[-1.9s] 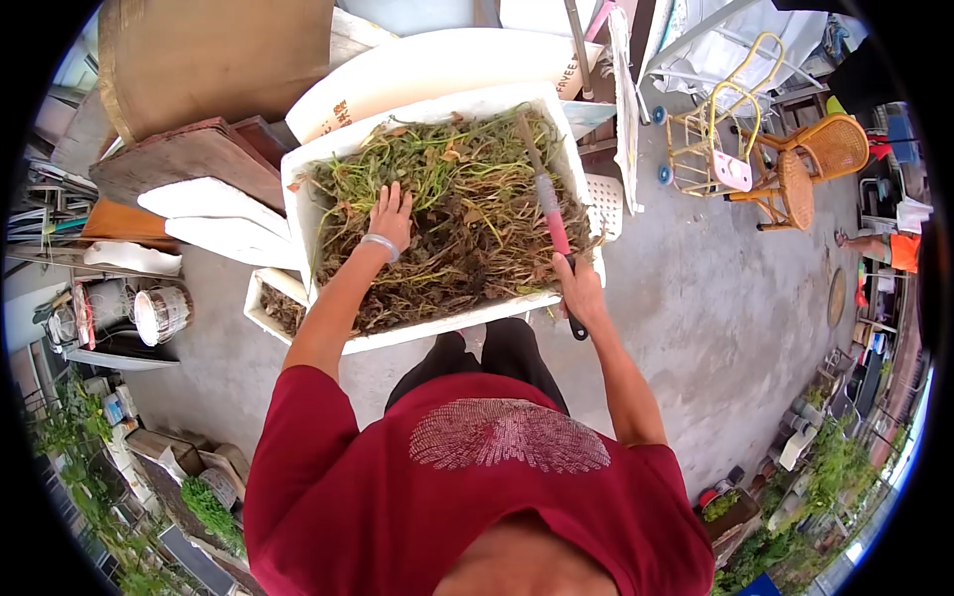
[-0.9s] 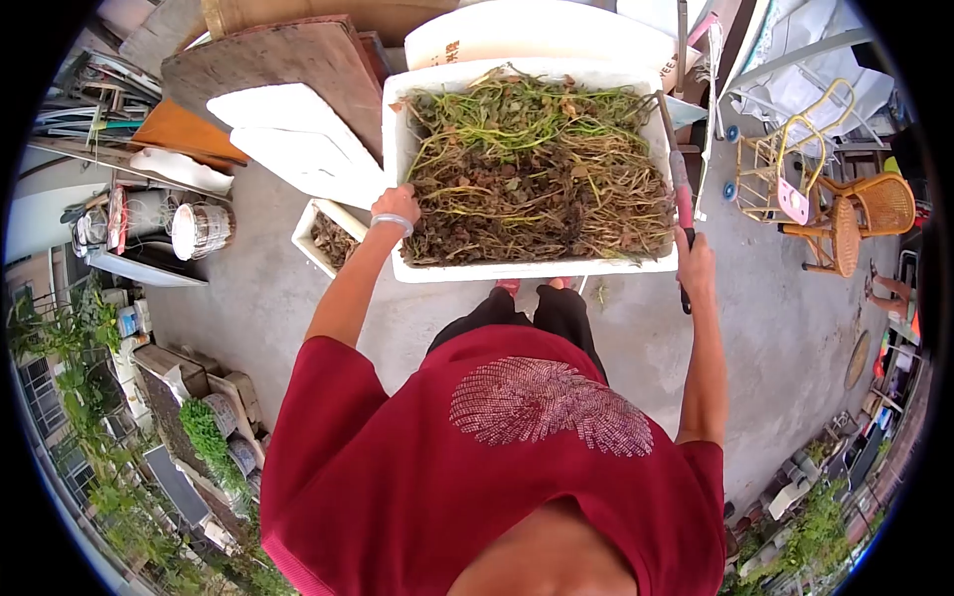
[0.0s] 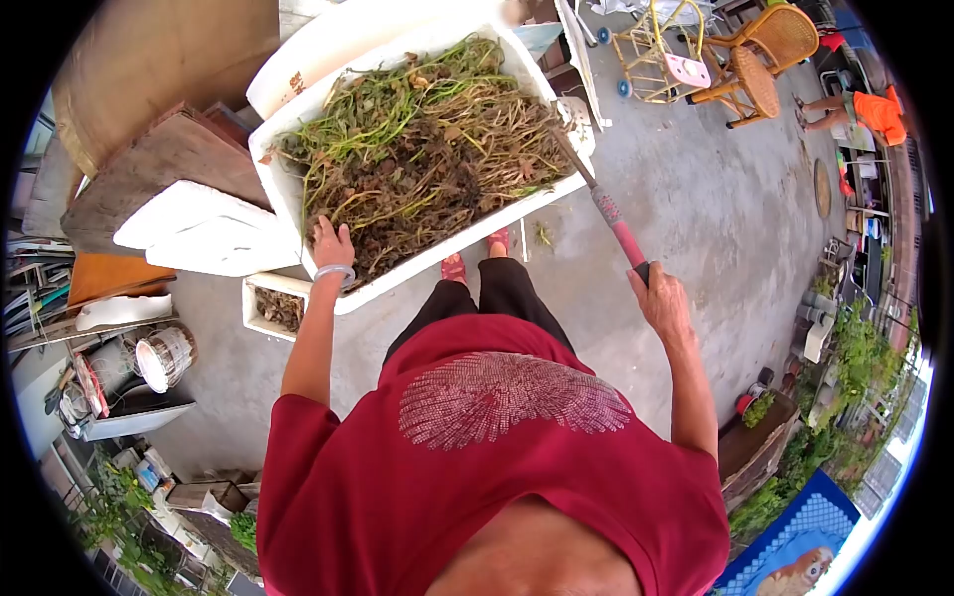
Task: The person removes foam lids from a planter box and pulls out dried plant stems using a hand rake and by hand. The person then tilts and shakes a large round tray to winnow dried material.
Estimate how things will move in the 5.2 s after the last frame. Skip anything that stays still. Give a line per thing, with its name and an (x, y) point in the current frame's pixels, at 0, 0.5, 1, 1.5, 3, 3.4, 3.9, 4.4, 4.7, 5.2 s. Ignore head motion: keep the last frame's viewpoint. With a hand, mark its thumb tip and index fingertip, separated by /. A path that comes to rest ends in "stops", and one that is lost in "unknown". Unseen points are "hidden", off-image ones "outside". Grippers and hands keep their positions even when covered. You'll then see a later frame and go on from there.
hand rake with pink and black handle: (611, 213) (589, 164) (606, 177) (665, 145) (627, 146) (646, 147) (658, 280) (625, 290) (610, 290) (608, 292)
small green plant sprig: (543, 234) (543, 234) (543, 234) (543, 234) (543, 234) (543, 234) (543, 234) (543, 234) (543, 234) (557, 253)
left hand: (344, 225)/(319, 216) (365, 225)/(332, 215) (364, 233)/(331, 218) (523, 185)/(517, 177) (548, 175)/(538, 178) (509, 172)/(504, 167) (569, 274)/(567, 273) (545, 267)/(541, 267) (553, 245)/(547, 237) (560, 259)/(555, 253)
right hand: (636, 276)/(656, 280) (636, 199)/(645, 197) (650, 229)/(668, 225) (687, 209)/(692, 229) (659, 185)/(667, 200) (675, 191)/(677, 207) (650, 300)/(647, 307) (624, 312)/(624, 317) (614, 307)/(613, 314) (608, 308)/(607, 314)

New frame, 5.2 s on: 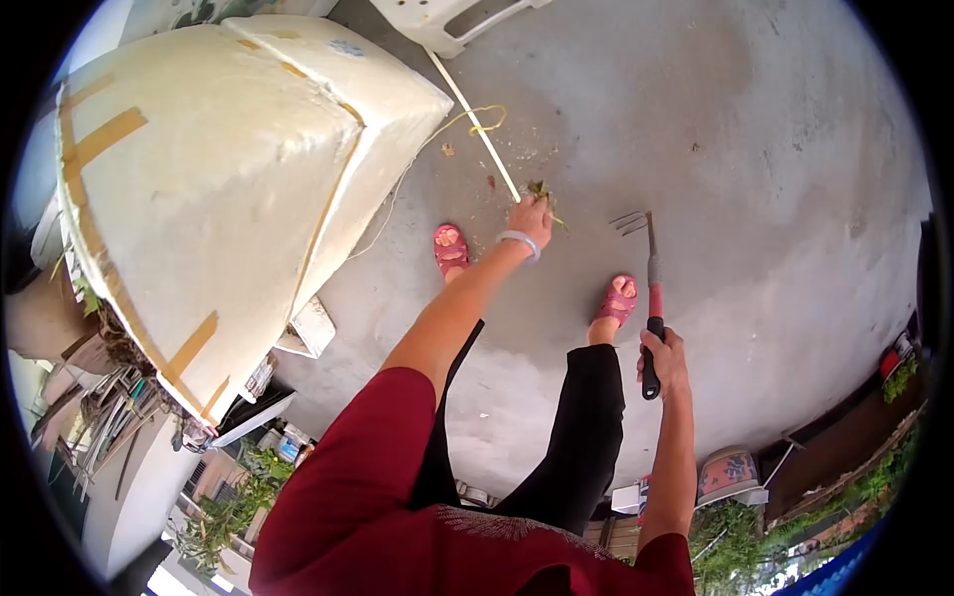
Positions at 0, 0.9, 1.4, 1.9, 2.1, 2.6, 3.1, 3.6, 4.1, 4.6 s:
hand rake with pink and black handle: (654, 286) (612, 525) (544, 546) outside (116, 547) (146, 474) (111, 475) (82, 343) (83, 341) (72, 342)
small green plant sprig: (541, 200) (72, 437) (123, 357) hidden hidden hidden hidden hidden hidden hidden
left hand: (548, 212)/(542, 198) (91, 459)/(86, 425) (126, 373)/(128, 356) (189, 403)/(180, 400) (187, 389)/(178, 382) (213, 347)/(205, 339) (145, 387)/(130, 381) (142, 314)/(141, 292) (125, 346)/(119, 335) (167, 376)/(168, 370)
right hand: (645, 332)/(646, 340) (584, 544)/(602, 544) (540, 568)/(563, 572) outside outside (195, 562)/(207, 557) (171, 563)/(166, 543) (101, 404)/(105, 383) (105, 404)/(116, 390) (94, 403)/(104, 397)

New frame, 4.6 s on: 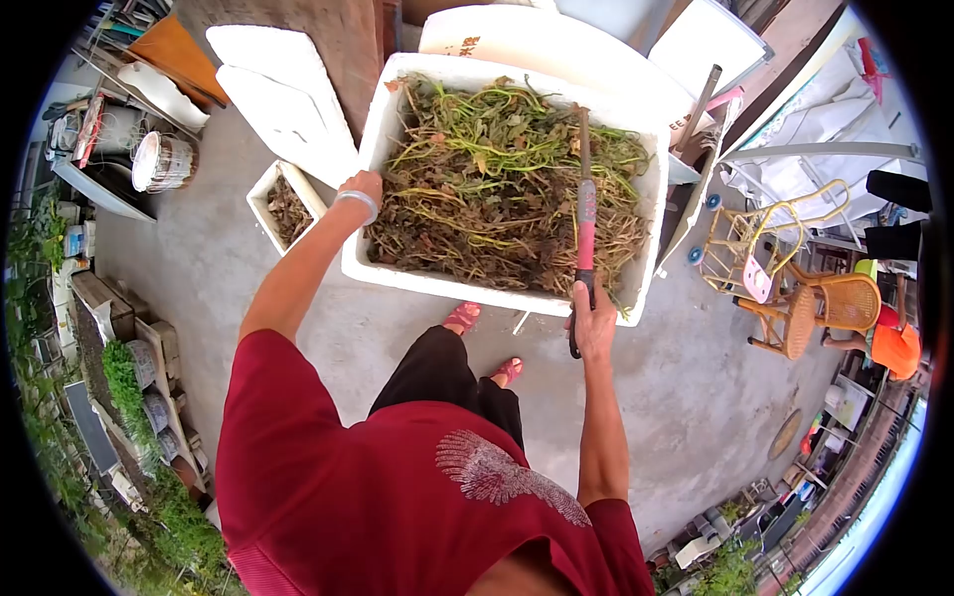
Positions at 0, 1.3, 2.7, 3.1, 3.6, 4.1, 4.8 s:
hand rake with pink and black handle: (586, 219) (591, 188) (635, 302) (676, 426) (640, 505) (674, 483) (646, 488)
left hand: (371, 195)/(369, 188) (445, 185)/(438, 179) (464, 303)/(467, 300) (570, 386)/(570, 380) (616, 322)/(613, 308) (608, 290)/(599, 284) (743, 339)/(737, 333)
right hand: (582, 284)/(580, 293) (582, 254)/(567, 274) (629, 367)/(601, 370) (654, 462)/(647, 460) (632, 505)/(627, 507) (667, 486)/(662, 487) (647, 490)/(642, 490)

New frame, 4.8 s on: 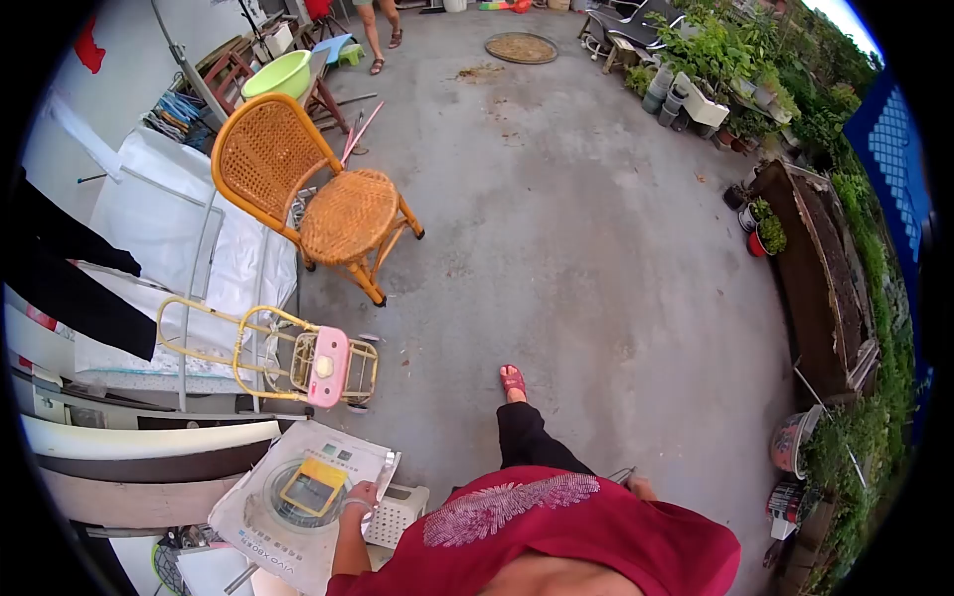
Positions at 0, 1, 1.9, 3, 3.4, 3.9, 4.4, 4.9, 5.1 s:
hand rake with pink and black handle: (620, 475) (581, 238) (644, 156) (687, 232) (765, 195) (790, 178) stops
left hand: (374, 488)/(374, 490) (365, 187)/(367, 191) (491, 141)/(490, 146) (649, 115)/(647, 119) (642, 114)/(639, 116) (714, 110)/(712, 113) (715, 129)/(710, 132) (701, 125)/(695, 127) (674, 129)/(665, 129)
right hand: (622, 476)/(623, 480) (586, 260)/(590, 266) (651, 176)/(653, 182) (678, 238)/(675, 245) (757, 199)/(756, 206) (780, 180)/(781, 187) (790, 180)/(793, 187) (773, 173)/(773, 173) (746, 163)/(746, 167)

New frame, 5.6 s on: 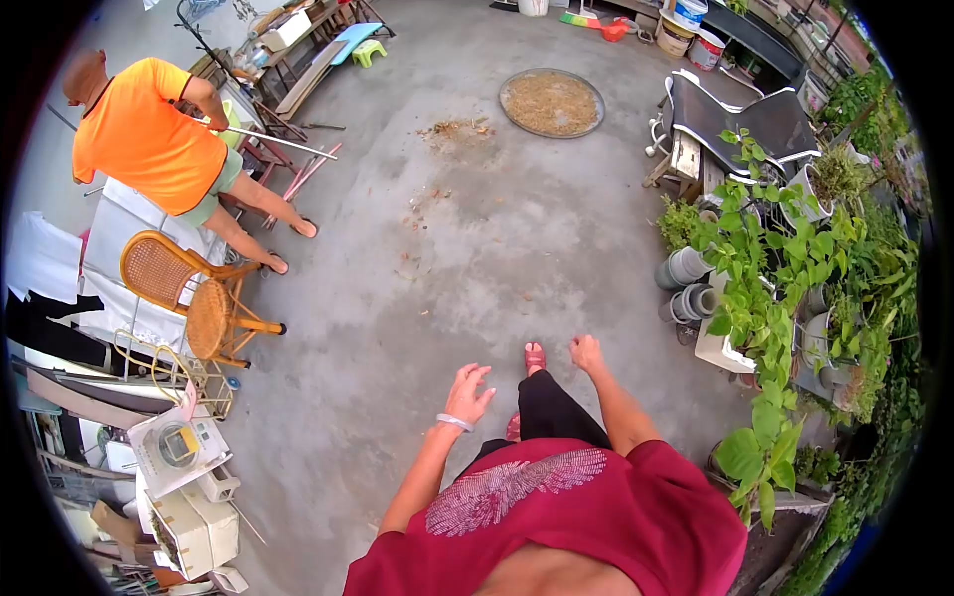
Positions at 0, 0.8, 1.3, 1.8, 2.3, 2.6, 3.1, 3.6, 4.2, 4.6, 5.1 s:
left hand: (488, 390)/(482, 368) (403, 283)/(403, 288) (422, 149)/(421, 155) (496, 100)/(495, 106) (511, 55)/(504, 58) (553, 11)/(542, 23) outside outside outside (628, 47)/(627, 53) (634, 34)/(632, 41)
right hand: (573, 345)/(575, 347) (604, 199)/(606, 205) (609, 239)/(607, 245) (662, 101)/(664, 106) (636, 74)/(638, 77) (612, 29)/(613, 32) outside outside (573, 3)/(575, 9) (597, 10)/(594, 11) (550, 19)/(548, 21)

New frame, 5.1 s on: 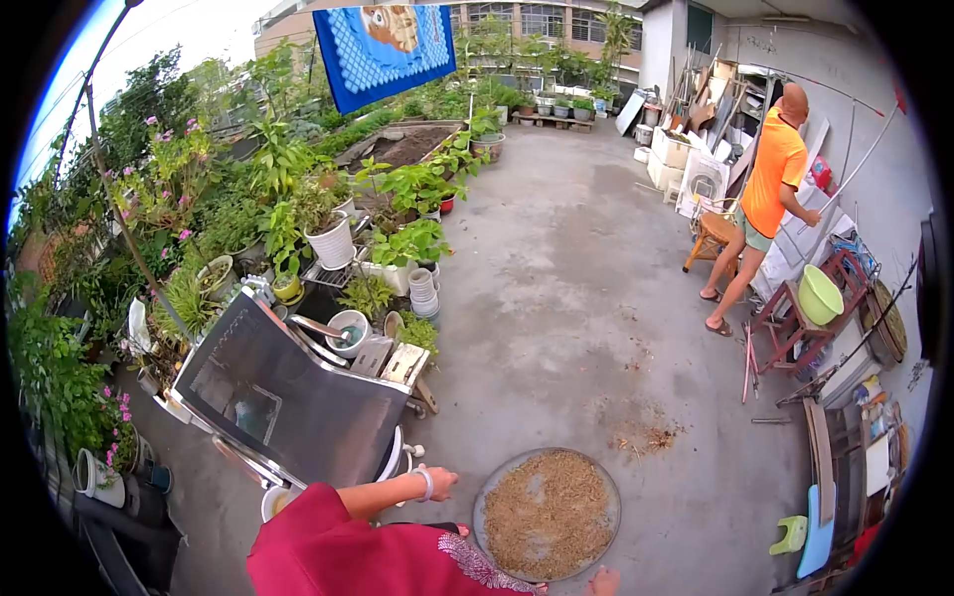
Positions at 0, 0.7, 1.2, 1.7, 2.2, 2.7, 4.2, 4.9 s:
large round metal tray of dried material: (547, 514) (547, 514) (547, 514) (547, 514) (548, 512) (545, 525) (518, 553) (536, 529)
left hand: (444, 498)/(452, 485) outside outside (461, 504)/(454, 498) (472, 499)/(468, 497) (476, 490)/(472, 490) (459, 517)/(453, 513) (468, 498)/(459, 507)
right hand: (595, 564)/(597, 567) outside outside (595, 573)/(594, 580) (599, 554)/(599, 562) (601, 553)/(597, 558) (575, 594)/outside (572, 581)/(568, 586)

